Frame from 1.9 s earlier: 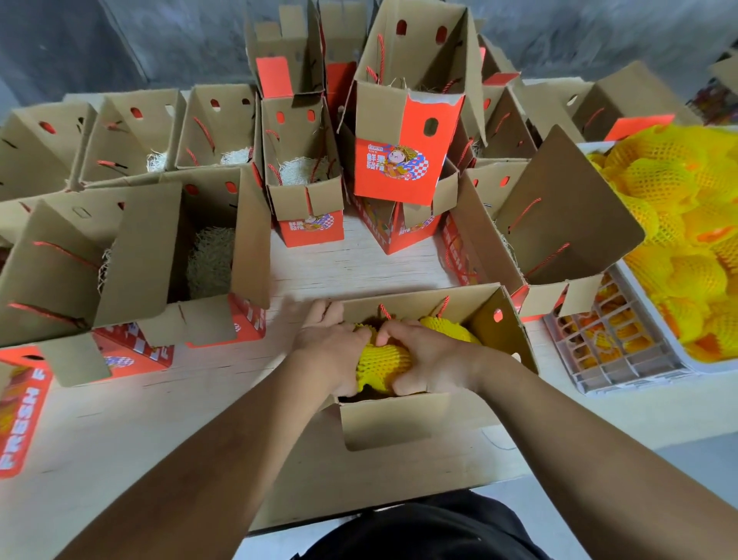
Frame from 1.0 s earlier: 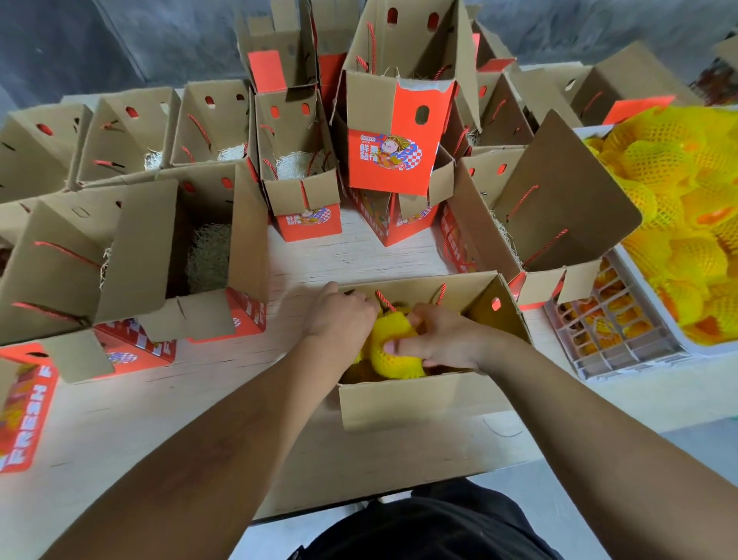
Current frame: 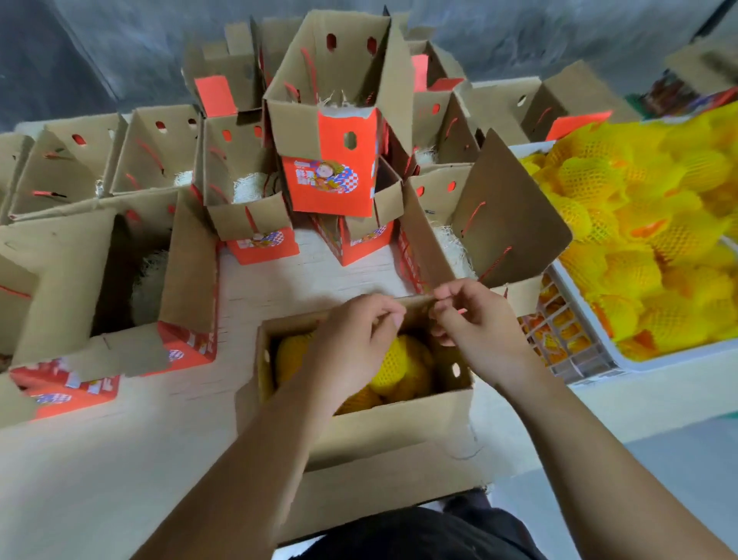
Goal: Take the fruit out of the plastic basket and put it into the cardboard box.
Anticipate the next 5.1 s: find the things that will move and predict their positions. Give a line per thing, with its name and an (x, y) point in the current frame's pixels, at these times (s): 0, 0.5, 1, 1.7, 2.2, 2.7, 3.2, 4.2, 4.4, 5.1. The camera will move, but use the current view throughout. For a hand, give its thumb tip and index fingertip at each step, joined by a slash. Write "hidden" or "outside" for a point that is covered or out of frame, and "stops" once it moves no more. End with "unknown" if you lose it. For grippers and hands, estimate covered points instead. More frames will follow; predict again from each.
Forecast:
fruit in yellow foam net: hidden (685, 205) (654, 211) (679, 230) (677, 242) (480, 287) (312, 331) (356, 393) stops
fruit in yellow foam net: hidden (661, 240) (661, 240) (649, 247) (655, 233) (518, 275) (388, 304) (409, 371) (405, 374) (387, 352)
left hand: (396, 315)/(406, 315) (656, 256)/(663, 257) (644, 267)/(645, 261) (707, 224)/(631, 216) (718, 240)/(628, 233) (509, 293)/(462, 269) (340, 335)/(322, 305) (378, 375)/(345, 348) (368, 399)/(343, 354) (334, 351)/(350, 332)
right hand: (440, 307)/(434, 301) (661, 249)/(656, 240) (621, 227)/(658, 206) (683, 240)/(704, 222) (682, 251)/(709, 198) (540, 278)/(565, 211) (369, 308)/(364, 293) (400, 392)/(414, 350) (391, 381)/(413, 337) (366, 361)/(398, 343)

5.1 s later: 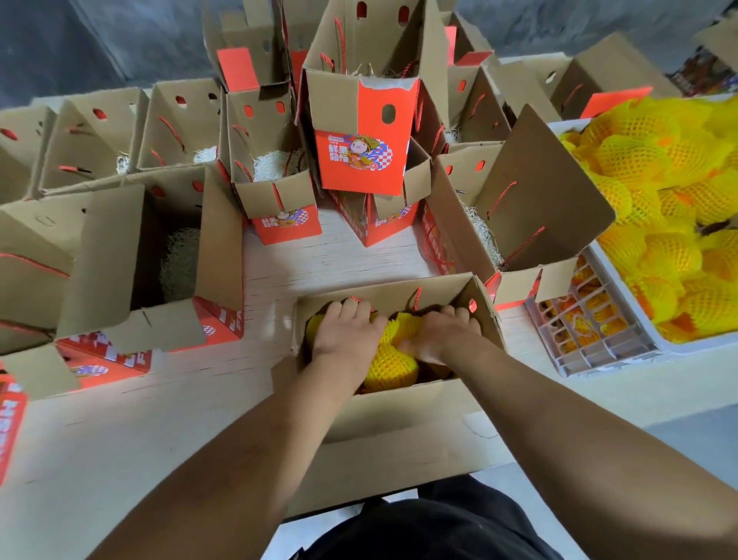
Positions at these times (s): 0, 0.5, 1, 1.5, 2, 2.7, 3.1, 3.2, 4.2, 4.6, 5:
fruit in yellow foam net: (413, 333) (417, 333) (419, 324) (428, 322) (430, 327) (413, 321) stops
fruit in yellow foam net: hidden hidden hidden hidden hidden hidden hidden (681, 253) (713, 234) (696, 243) (717, 240)
left hand: (364, 330)/(380, 311) (378, 348)/(370, 319) (396, 345)/(370, 340) (405, 349)/(373, 333) (406, 349)/(390, 338) (494, 312)/(505, 304) (695, 258)/(701, 247) (688, 268)/(674, 241) (717, 191)/(692, 195) (675, 203)/(670, 208) (714, 202)/(679, 206)
right hand: (397, 341)/(426, 324) (396, 349)/(423, 324) (395, 336)/(419, 319) (424, 335)/(443, 299) (426, 358)/(427, 327) (505, 303)/(500, 293) (715, 254)/(710, 236) (718, 263)/(712, 232) outside outside/(717, 211) (720, 249)/(707, 209)

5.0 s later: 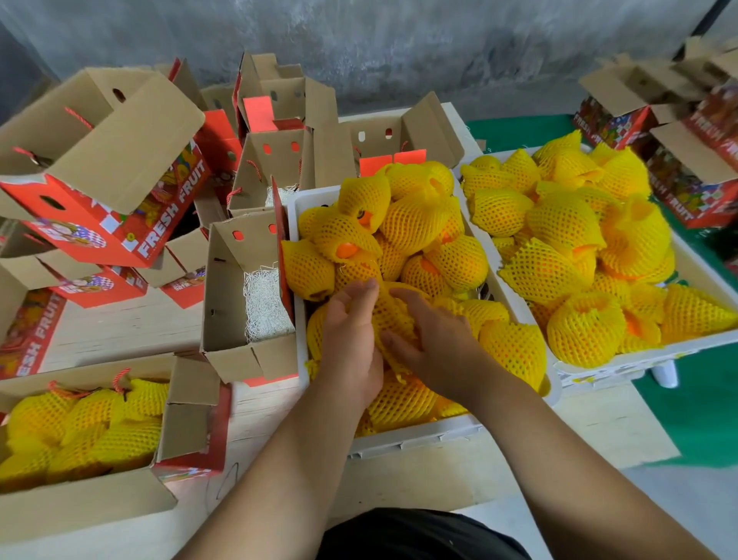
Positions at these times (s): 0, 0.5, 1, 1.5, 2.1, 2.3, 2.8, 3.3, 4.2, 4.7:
fruit in yellow foam net: (394, 321) (401, 321) (404, 307) (401, 311) (353, 323) (358, 325) (352, 335) (247, 330) (36, 429) (38, 429)
fruit in yellow foam net: hidden hidden hidden hidden (446, 335) (440, 336) (405, 321) (301, 332) (58, 410) (87, 419)
left hand: (376, 282)/(371, 282) (420, 369)/(396, 320) (387, 340)/(391, 328) (374, 336)/(379, 333) (371, 321)/(351, 292) (375, 330)/(350, 296) (355, 317)/(357, 311) (245, 336)/(247, 310) (35, 442)/(31, 402) (37, 457)/(43, 401)
right hand: (381, 334)/(391, 287) (393, 329)/(400, 301) (408, 306)/(422, 284) (393, 312)/(409, 291) (431, 356)/(465, 310) (427, 366)/(444, 310) (382, 342)/(406, 324) (264, 320)/(294, 296) (21, 401)/(67, 388) (51, 441)/(113, 389)

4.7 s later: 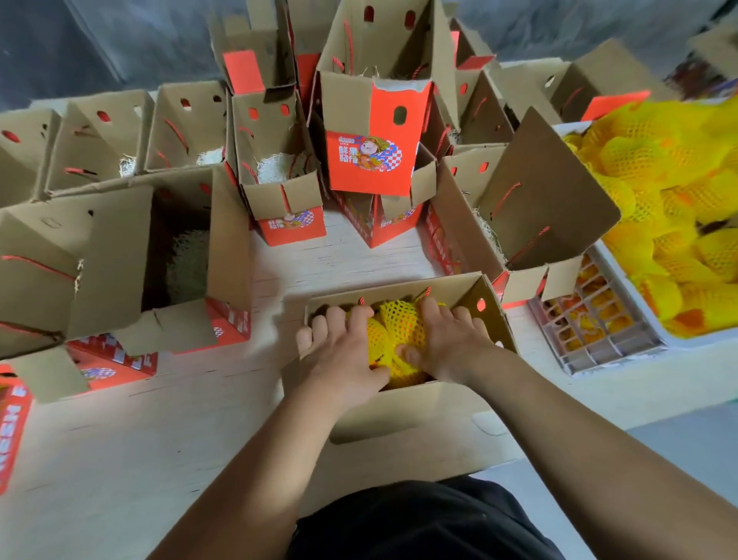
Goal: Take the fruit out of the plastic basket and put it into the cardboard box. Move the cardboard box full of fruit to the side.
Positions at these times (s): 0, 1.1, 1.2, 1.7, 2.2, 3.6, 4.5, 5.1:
red cardboard fruit box: (404, 352) (404, 352) (404, 352) (404, 352) (404, 352) (401, 363) (187, 445) (97, 456)
fruit in yellow foam net: hidden (645, 317) (640, 317) (650, 281) (501, 271) (270, 355) stops
left hand: (392, 361)/(371, 314) (694, 286)/(690, 275) (698, 283)/(691, 275) outside/(717, 255) (579, 242)/(555, 244) (311, 374)/(302, 351) (32, 535)/(39, 491) outside
right hand: (396, 348)/(422, 306) (711, 319)/(703, 279) (716, 321)/(714, 286) outside (599, 271)/(587, 234) (496, 346)/(482, 312) (266, 415)/(253, 373) (165, 449)/(164, 403)

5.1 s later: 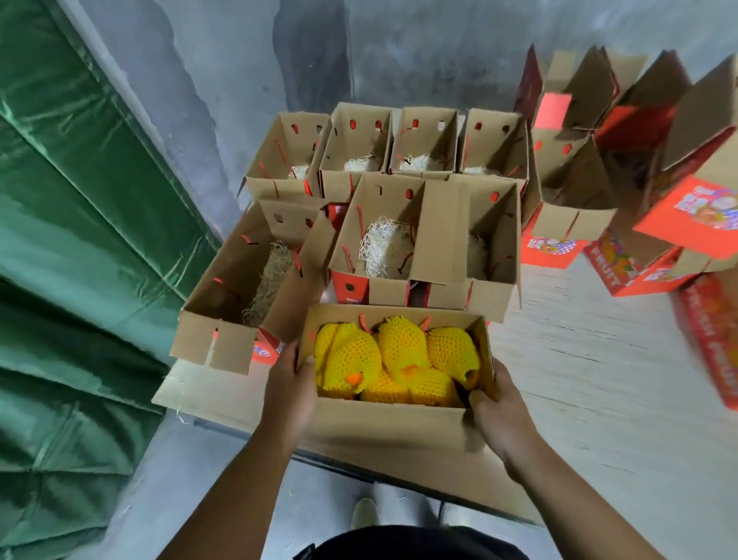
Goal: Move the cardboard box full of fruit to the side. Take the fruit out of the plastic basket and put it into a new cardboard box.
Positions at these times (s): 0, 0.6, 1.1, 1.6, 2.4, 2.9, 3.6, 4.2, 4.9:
red cardboard fruit box with shredded paper: (256, 283) (259, 277) (341, 156) (661, 233) (639, 395) stops
left hand: (310, 348)/(308, 334) (263, 289)/(264, 303) (300, 236)/(322, 205) (584, 309)/(641, 290) (633, 426)/(668, 424) outside outside outside outside
right hand: (473, 392)/(473, 354) (388, 357)/(390, 316) (428, 254)/(442, 231) outside outside outside outside outside outside

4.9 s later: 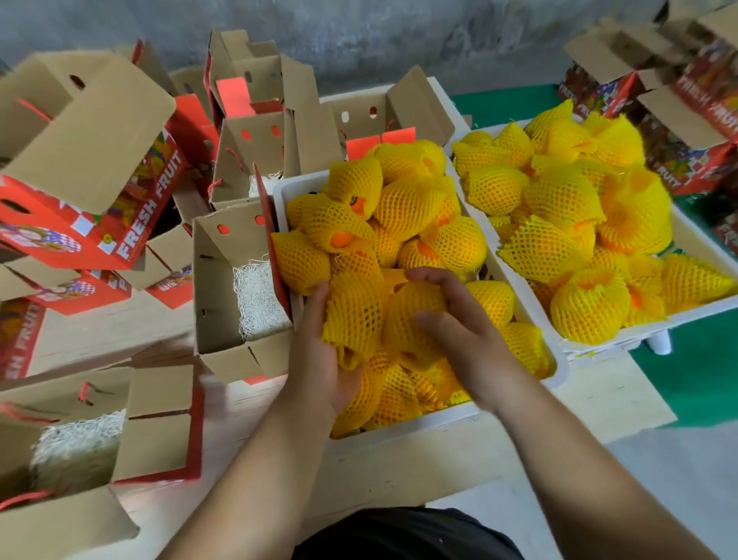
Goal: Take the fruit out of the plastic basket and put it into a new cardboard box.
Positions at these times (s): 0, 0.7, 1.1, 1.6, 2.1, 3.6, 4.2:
fruit in yellow foam net: (354, 314) (295, 353) (95, 398) outside outside (48, 446) (48, 446)
fruit in yellow foam net: (415, 321) (334, 332) (47, 386) outside hidden (101, 442) (101, 442)
bare orange fruit: hidden hidden (350, 319) (350, 319) (350, 319) (350, 319) (368, 320)
left hand: (329, 283)/(342, 271) (281, 323)/(297, 305) (41, 369)/(85, 356) outside outside (106, 390)/(101, 389) (364, 336)/(369, 331)
right hand: (417, 316)/(410, 274) (332, 277)/(353, 282) (87, 375)/(114, 338) outside/(18, 437) (24, 422)/(3, 427) (102, 407)/(80, 380) (417, 331)/(413, 302)

